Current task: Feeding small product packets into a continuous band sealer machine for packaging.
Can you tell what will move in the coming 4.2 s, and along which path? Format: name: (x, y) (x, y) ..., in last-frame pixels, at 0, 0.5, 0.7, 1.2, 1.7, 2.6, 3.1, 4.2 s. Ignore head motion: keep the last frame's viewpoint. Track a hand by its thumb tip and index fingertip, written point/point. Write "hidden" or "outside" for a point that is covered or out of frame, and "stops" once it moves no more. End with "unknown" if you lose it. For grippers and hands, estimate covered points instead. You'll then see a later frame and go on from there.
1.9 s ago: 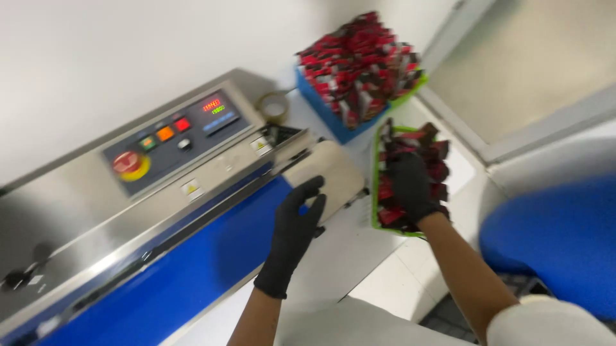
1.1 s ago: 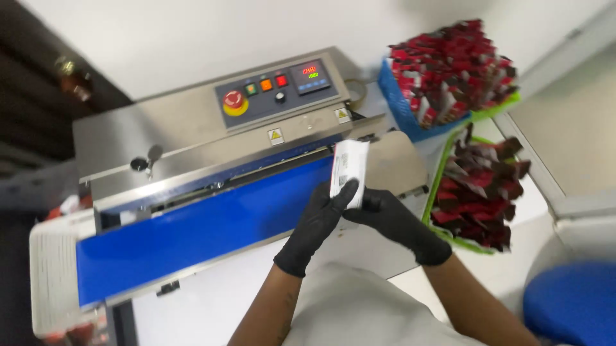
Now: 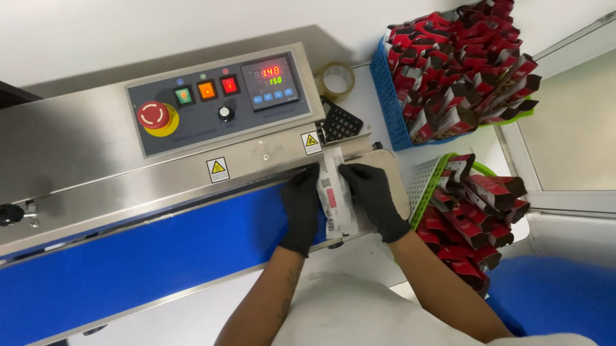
red and white packet: (336, 193) (302, 221) (302, 221) (302, 221) (302, 221) (302, 221) hidden hidden
red and white packet: hidden hidden hidden (420, 223) (341, 203) (315, 204) (271, 218) (271, 218)
left hand: (321, 165)/(317, 166) (236, 206)/(239, 203) (249, 212)/(252, 207) (410, 222)/(386, 190) (359, 192)/(339, 183) (299, 173)/(299, 175) (248, 216)/(235, 207) (346, 170)/(340, 172)
right hand: (336, 164)/(340, 166) (368, 169)/(382, 157) (457, 165)/(470, 154) (431, 221)/(443, 179) (331, 242)/(326, 228) (320, 169)/(323, 166) (470, 170)/(476, 161) (360, 166)/(361, 164)

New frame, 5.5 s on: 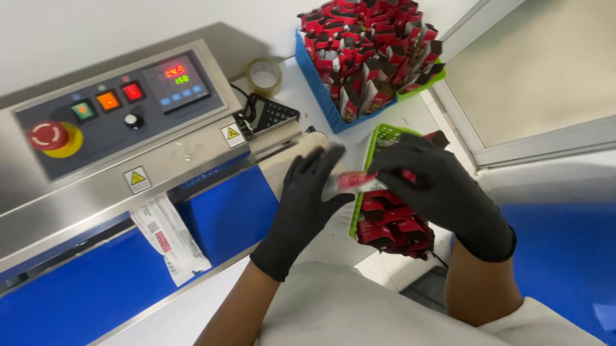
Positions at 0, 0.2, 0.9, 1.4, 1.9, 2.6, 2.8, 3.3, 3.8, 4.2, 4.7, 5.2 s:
red and white packet: (354, 183) (292, 167) (234, 163) (246, 172) (134, 252) (134, 252) (134, 252) (134, 252) hidden hidden hidden hidden
red and white packet: hidden hidden hidden hidden hidden (299, 186) (287, 188) (266, 188) (219, 211) stops
red and white packet: hidden hidden hidden hidden hidden hidden hidden hidden hidden (341, 170) (272, 175) (256, 190)
left hand: (354, 198)/(342, 156) (325, 183)/(319, 187) (281, 161)/(272, 160) (260, 160)/(260, 163) (173, 219)/(181, 216) (304, 173)/(293, 170) (288, 168)/(279, 170) (247, 163)/(246, 168) (176, 230)/(175, 222) (338, 190)/(324, 155) (280, 156)/(278, 161) (241, 167)/(243, 171)
right hand: (377, 175)/(373, 165) (331, 192)/(331, 141) (286, 204)/(287, 188) (277, 156)/(281, 153) (361, 140)/(361, 132) (314, 184)/(316, 145) (299, 171)/(297, 167) (268, 159)/(272, 157) (372, 151)/(384, 144) (369, 165)/(364, 157) (290, 156)/(291, 155) (263, 161)/(265, 158)

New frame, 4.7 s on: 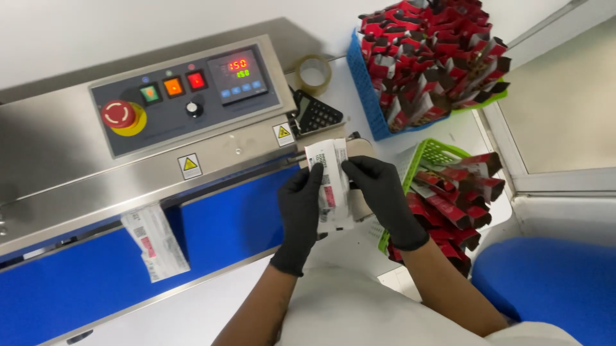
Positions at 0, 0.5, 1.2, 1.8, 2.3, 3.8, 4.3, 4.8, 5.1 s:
red and white packet: (329, 185) (302, 192) (234, 218) (234, 218) (234, 218) hidden hidden hidden hidden
red and white packet: hidden hidden (490, 186) (344, 192) (327, 184) (13, 323) stops
red and white packet: hidden hidden hidden hidden hidden (334, 171) (337, 172) (318, 177) (327, 182)
left hand: (332, 162)/(328, 166) (286, 165)/(286, 169) (296, 214)/(295, 195) (358, 178)/(341, 192) (331, 157)/(326, 163) (323, 198)/(342, 177) (346, 184)/(336, 175) (342, 171)/(334, 170) (327, 165)/(321, 164)
right hand: (341, 162)/(340, 161) (308, 161)/(309, 158) (453, 184)/(457, 180) (335, 220)/(336, 193) (336, 160)/(338, 158) (348, 216)/(345, 174) (350, 187)/(371, 146) (344, 185)/(344, 150) (325, 206)/(325, 188)

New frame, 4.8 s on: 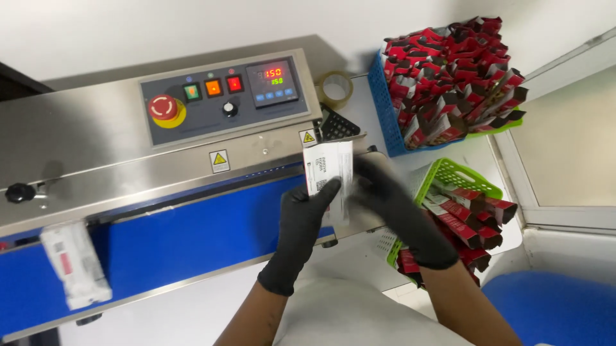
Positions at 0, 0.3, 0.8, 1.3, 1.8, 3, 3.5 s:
red and white packet: (328, 180) (335, 187) (332, 190) (279, 208) (279, 208) (279, 208) hidden
red and white packet: hidden hidden hidden hidden (410, 211) (312, 198) (265, 211)
left hand: (350, 177)/(343, 176) (336, 171)/(331, 170) (320, 169)/(317, 172) (223, 206)/(220, 198) (408, 233)/(408, 181) (296, 172)/(291, 174) (248, 211)/(248, 205)
right hand: (351, 191)/(353, 158) (331, 211)/(332, 194) (332, 168)/(334, 168) (407, 176)/(412, 164) (425, 221)/(426, 202) (311, 168)/(317, 165) (473, 193)/(499, 176)

